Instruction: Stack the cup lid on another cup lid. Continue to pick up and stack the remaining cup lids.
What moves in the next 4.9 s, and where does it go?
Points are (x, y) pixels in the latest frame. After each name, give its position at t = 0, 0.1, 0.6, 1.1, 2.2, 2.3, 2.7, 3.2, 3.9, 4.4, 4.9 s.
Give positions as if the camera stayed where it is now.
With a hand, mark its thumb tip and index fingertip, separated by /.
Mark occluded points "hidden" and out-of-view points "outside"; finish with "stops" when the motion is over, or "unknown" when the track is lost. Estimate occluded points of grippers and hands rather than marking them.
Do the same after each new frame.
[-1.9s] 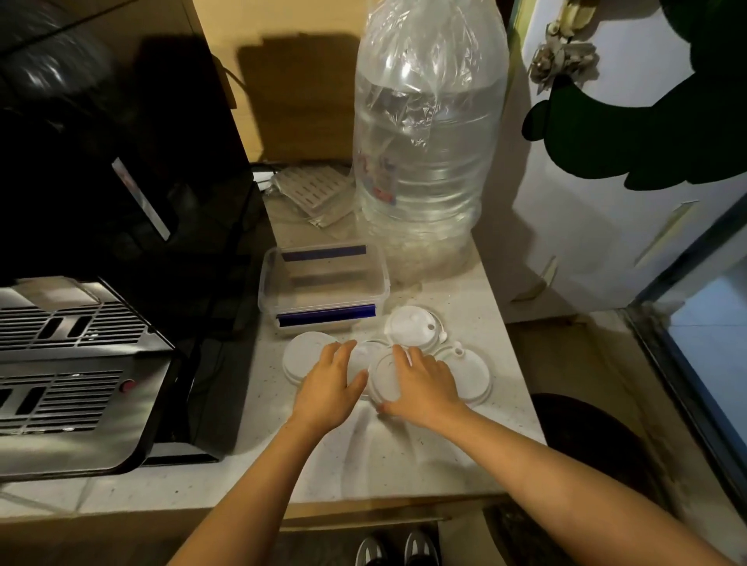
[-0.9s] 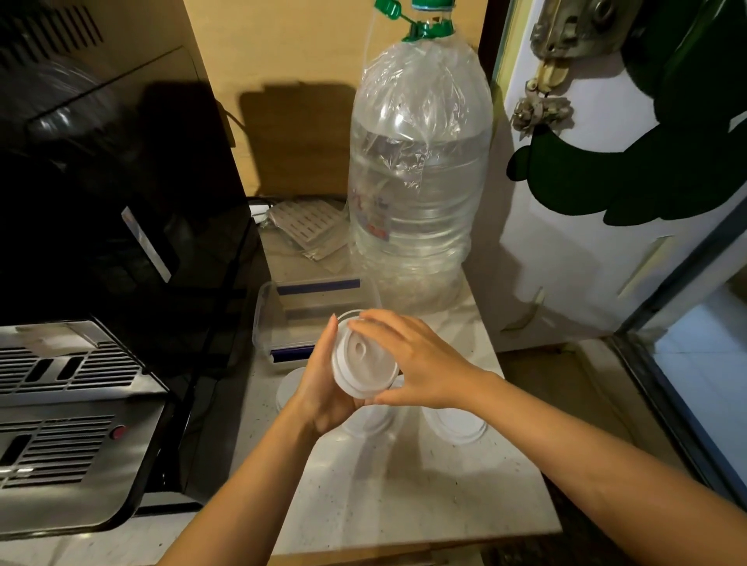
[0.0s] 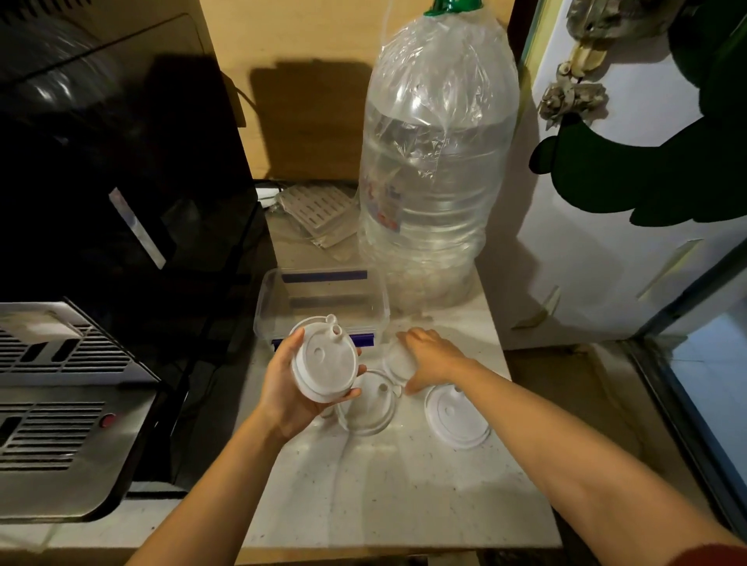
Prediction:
white plastic cup lid: (324, 361) (324, 360) (339, 354) (355, 352) (343, 352) (348, 356) (370, 377) (379, 380) (367, 335) (356, 331) (330, 344)
white plastic cup lid: (407, 361) (407, 360) (420, 338) (374, 346) (352, 346) (356, 351) (378, 372) (387, 375) (375, 330) (359, 329) (335, 340)
white plastic cup lid: (458, 414) (458, 414) (458, 414) (458, 414) (458, 414) (458, 414) (453, 411) (457, 402) (392, 324) (369, 324) (344, 333)
left hand: (313, 336)/(347, 329) (312, 336)/(343, 327) (325, 323)/(354, 324) (344, 307)/(393, 321) (348, 316)/(367, 317) (352, 322)/(371, 322) (375, 340)/(392, 344) (384, 342)/(401, 348) (357, 294)/(399, 296) (347, 285)/(388, 295) (331, 308)/(356, 310)
right hand: (403, 390)/(398, 329) (399, 390)/(397, 332) (411, 364)/(414, 302) (386, 378)/(348, 329) (418, 350)/(377, 290) (429, 357)/(407, 293) (442, 437)/(443, 365) (444, 427)/(449, 368) (375, 354)/(381, 274) (353, 357)/(356, 275) (323, 362)/(328, 283)

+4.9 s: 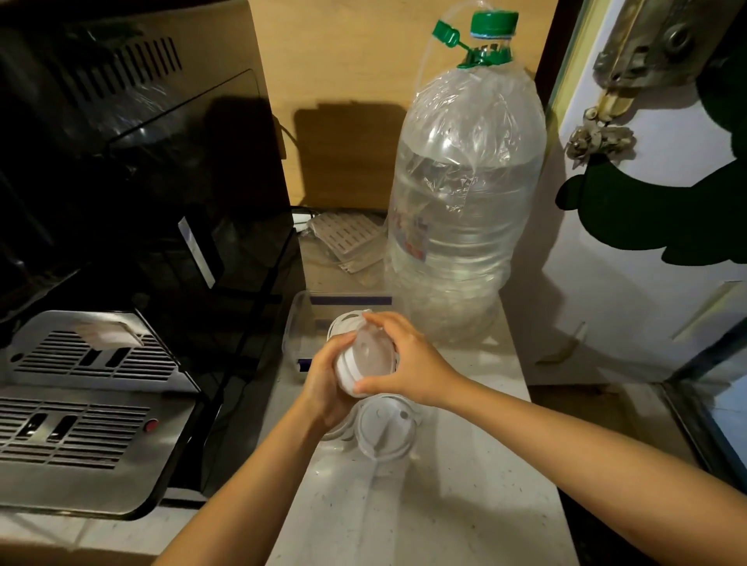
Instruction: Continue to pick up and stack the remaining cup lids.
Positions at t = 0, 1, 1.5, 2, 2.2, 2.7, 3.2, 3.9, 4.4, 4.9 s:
white plastic cup lid: (357, 366) (317, 404) (327, 396) (357, 378) (355, 377) hidden hidden hidden hidden hidden
white plastic cup lid: (362, 363) (322, 399) (331, 392) (364, 371) (362, 371) hidden hidden hidden hidden hidden
white plastic cup lid: (371, 357) (325, 394) (337, 387) (372, 368) (368, 369) hidden hidden hidden hidden hidden
white plastic cup lid: (386, 427) (380, 426) (394, 393) (387, 354) (380, 360) (367, 365) (332, 370) (281, 392) (283, 390) (306, 367)
white plastic cup lid: (331, 421) (331, 421) (331, 421) (331, 421) (331, 421) (331, 421) (331, 421) (309, 404) (311, 406) (362, 349)
left hand: (359, 332)/(383, 335) (314, 364)/(327, 359) (328, 356)/(342, 359) (347, 332)/(388, 337) (345, 327)/(386, 331) (350, 333)/(380, 331) (321, 347)/(341, 336) (262, 371)/(279, 368) (261, 370)/(276, 361) (289, 344)/(306, 341)
right hand: (349, 383)/(358, 308) (359, 446)/(386, 396) (385, 421)/(398, 356) (389, 389)/(367, 312) (385, 390)/(357, 322) (371, 395)/(345, 326) (359, 394)/(337, 317) (301, 430)/(326, 382) (311, 435)/(329, 389) (369, 383)/(354, 315)

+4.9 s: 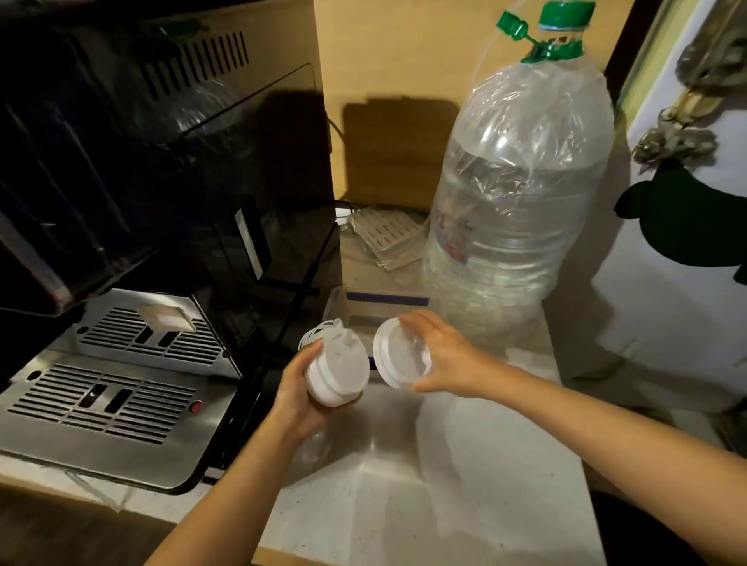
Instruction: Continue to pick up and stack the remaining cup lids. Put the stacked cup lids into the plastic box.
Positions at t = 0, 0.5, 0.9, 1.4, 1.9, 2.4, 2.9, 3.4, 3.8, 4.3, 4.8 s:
white plastic cup lid: (343, 364) (386, 352) hidden hidden hidden hidden hidden hidden hidden hidden hidden
white plastic cup lid: (402, 352) (401, 342) (390, 345) (383, 343) (379, 332) (396, 321) (430, 298) (418, 291) (394, 308) (388, 326) (390, 331)
left hand: (327, 339)/(344, 337) (368, 315)/(397, 319) (377, 313)/(401, 319) (372, 326)/(385, 316) (357, 325)/(382, 310) (372, 314)/(406, 304) (402, 283)/(408, 288) (402, 281)/(405, 289) (381, 303)/(378, 305) (379, 327)/(376, 336) (381, 331)/(376, 337)
right hand: (403, 386)/(392, 316) (420, 351)/(380, 316) (411, 356)/(368, 331) (407, 347)/(364, 309) (388, 377)/(382, 289) (389, 368)/(395, 283) (419, 342)/(429, 263) (414, 327)/(416, 261) (394, 339)/(400, 282) (393, 353)/(392, 301) (397, 356)/(398, 311)

